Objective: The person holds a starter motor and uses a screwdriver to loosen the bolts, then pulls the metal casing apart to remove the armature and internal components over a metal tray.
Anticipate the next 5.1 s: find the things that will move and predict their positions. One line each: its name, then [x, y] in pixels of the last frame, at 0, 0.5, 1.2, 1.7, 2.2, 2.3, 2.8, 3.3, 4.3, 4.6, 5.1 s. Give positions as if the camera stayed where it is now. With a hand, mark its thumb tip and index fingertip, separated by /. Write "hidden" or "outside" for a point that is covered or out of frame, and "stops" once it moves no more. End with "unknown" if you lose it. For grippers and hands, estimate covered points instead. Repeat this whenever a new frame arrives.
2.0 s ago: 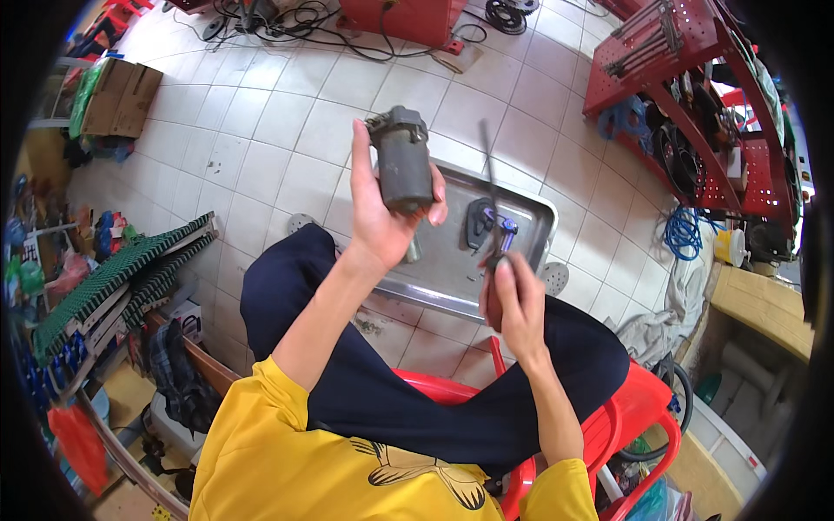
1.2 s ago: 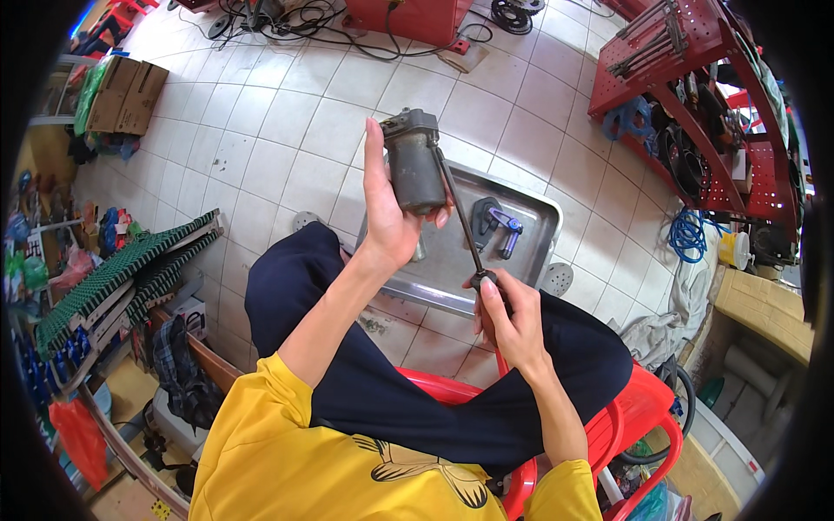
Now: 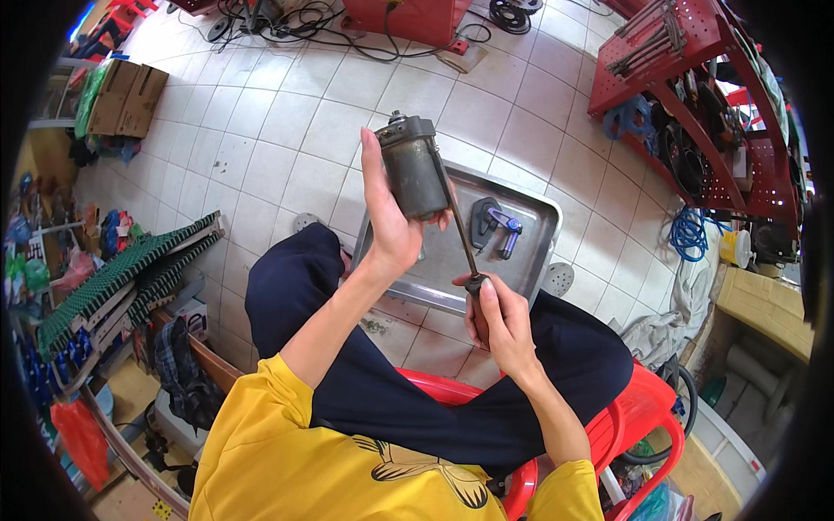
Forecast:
left hand: [352, 134]/[437, 175] [342, 144]/[433, 175] [341, 146]/[428, 169] [342, 152]/[428, 168] [344, 155]/[428, 163] [343, 154]/[428, 164] [351, 149]/[434, 163] [463, 178]/[428, 148] [436, 166]/[434, 158] [427, 158]/[437, 161] [421, 155]/[436, 162]
right hand: [483, 282]/[459, 289] [480, 285]/[485, 277] [493, 280]/[473, 284] [482, 280]/[472, 296] [494, 279]/[469, 298] [480, 290]/[470, 299] [483, 283]/[472, 295] [487, 276]/[473, 280] [483, 275]/[482, 277] [479, 277]/[480, 284] [500, 270]/[472, 278]

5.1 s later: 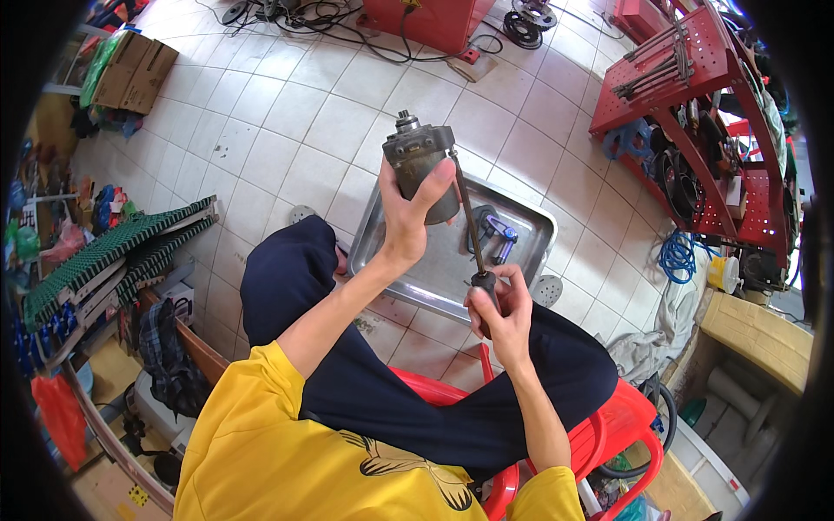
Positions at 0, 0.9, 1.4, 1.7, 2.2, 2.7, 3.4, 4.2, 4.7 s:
left hand: [437, 157]/[447, 165] [416, 148]/[445, 162] [413, 145]/[444, 164] [420, 152]/[447, 165] [425, 151]/[445, 163] [419, 146]/[447, 169] [417, 141]/[452, 173] [414, 140]/[447, 166] [419, 146]/[449, 172]
right hand: [498, 275]/[469, 281] [488, 276]/[467, 284] [501, 274]/[466, 285] [499, 272]/[466, 286] [490, 279]/[469, 288] [504, 268]/[481, 284] [486, 276]/[476, 278] [478, 280]/[462, 280] [499, 270]/[466, 280]

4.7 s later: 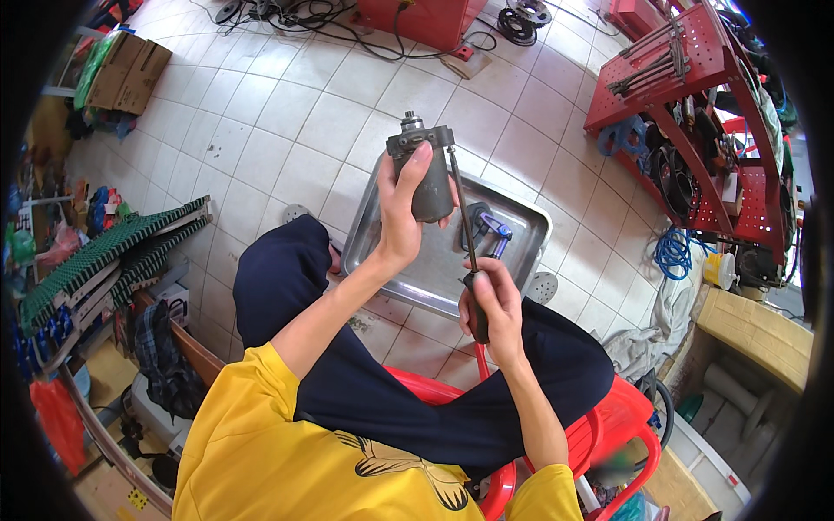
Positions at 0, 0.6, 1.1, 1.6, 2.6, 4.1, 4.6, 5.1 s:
left hand: [412, 143]/[442, 169] [414, 142]/[443, 168] [415, 142]/[444, 168] [420, 144]/[444, 167] [419, 147]/[443, 168] [457, 159]/[436, 154] [475, 174]/[446, 160] [480, 177]/[445, 156]
right hand: [493, 268]/[460, 278] [476, 273]/[461, 280] [479, 273]/[460, 275] [476, 278]/[470, 274] [492, 269]/[460, 281] [481, 273]/[455, 281] [493, 270]/[484, 278] [480, 283]/[465, 290]

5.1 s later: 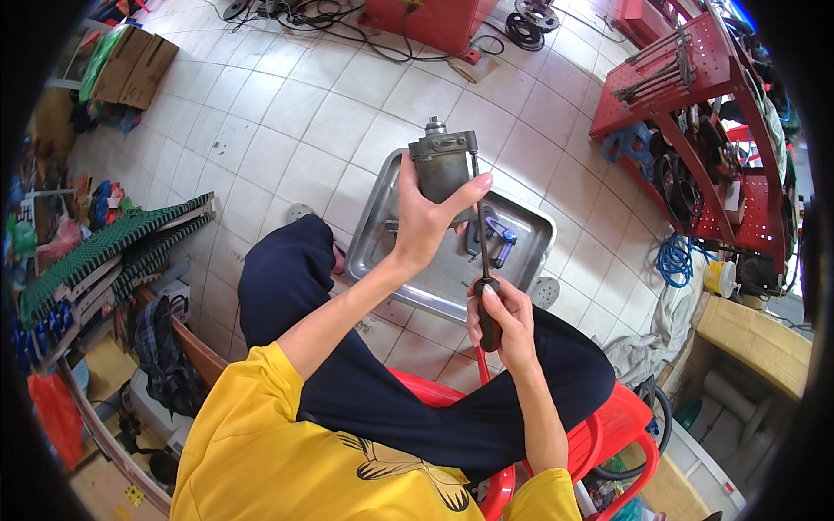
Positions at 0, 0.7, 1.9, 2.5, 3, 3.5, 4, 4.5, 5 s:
dark grey starter motor: [443, 175] [421, 152] [450, 223] stops
long screwdriver with red and black handle: [486, 275] [537, 256] [603, 228] [598, 229] [593, 224] [602, 229] [577, 229] [570, 220] [558, 218]
silver starter motor: hidden [417, 245] [417, 245] [417, 245] [413, 240] [525, 277] [523, 289] [509, 277] [504, 277]
left hand: [488, 182]/[453, 160] [456, 146]/[444, 155] [467, 234]/[426, 219] [422, 233]/[387, 228] [417, 232]/[389, 235] [492, 256]/[495, 247] [493, 253]/[508, 270] [495, 237]/[511, 265] [509, 263]/[509, 276]
right hand: [485, 287]/[469, 294] [542, 259]/[521, 269] [609, 234]/[584, 234] [606, 232]/[580, 235] [600, 228]/[576, 230] [559, 242]/[573, 237] [517, 260]/[548, 240] [536, 230]/[543, 229] [533, 235]/[533, 231]

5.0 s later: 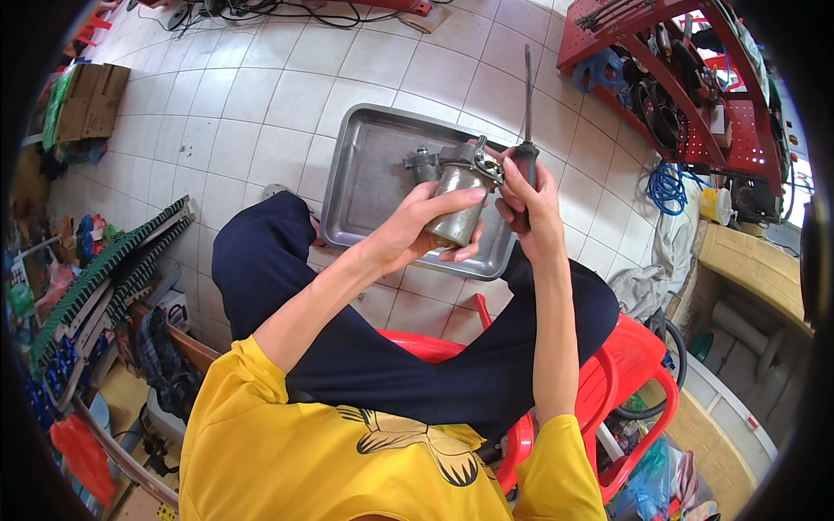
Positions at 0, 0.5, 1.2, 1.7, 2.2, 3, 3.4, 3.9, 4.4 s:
long screwdriver with red and black handle: [528, 141] [536, 142] [515, 143] [509, 142] [511, 144] [514, 146] [513, 146] [512, 146] [530, 149]
left hand: [478, 191]/[483, 208] [470, 187]/[480, 209] [467, 174]/[469, 201] [473, 181]/[465, 187] [475, 190]/[461, 182] [464, 186]/[472, 210] [464, 185]/[468, 215] [453, 163]/[465, 205] [464, 181]/[478, 165]
right hand: [503, 161]/[504, 159] [502, 167]/[512, 164] [491, 162]/[493, 164] [494, 160]/[490, 161] [496, 167]/[496, 165] [499, 181]/[499, 164] [497, 184]/[494, 162] [496, 178]/[496, 166] [516, 173]/[515, 174]

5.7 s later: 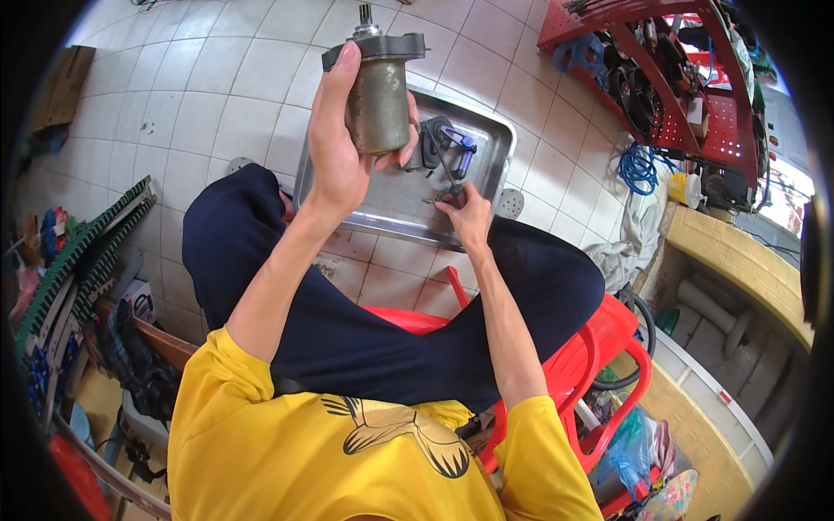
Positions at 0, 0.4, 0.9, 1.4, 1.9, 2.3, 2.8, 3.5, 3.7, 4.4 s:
long screwdriver with red and black handle: [452, 186] [527, 127] [512, 116] [516, 128] [515, 129] [515, 135] [500, 178] [446, 247] [446, 242] [438, 241]
silver starter motor: [375, 91] [395, 112] [425, 138] [427, 140] [428, 140] [426, 139] [397, 111] stops
small metal bolt: hidden hidden [432, 119] [436, 122] [437, 126] [435, 128] [403, 92] [395, 92] [400, 90] [403, 92]
left hand: [336, 45]/[405, 85] [369, 70]/[419, 106] [413, 93]/[449, 129] [414, 101]/[443, 129] [417, 103]/[425, 121] [405, 101]/[436, 126] [367, 75]/[420, 109] [358, 74]/[413, 101] [360, 76]/[414, 106] [363, 77]/[417, 116]
right hand: [439, 204]/[458, 194] [451, 140]/[490, 144] [439, 124]/[474, 130] [442, 124]/[478, 136] [439, 130]/[478, 135] [443, 133]/[481, 136] [502, 196]/[501, 193] [447, 269]/[451, 258] [445, 265]/[450, 255] [430, 264]/[444, 246]

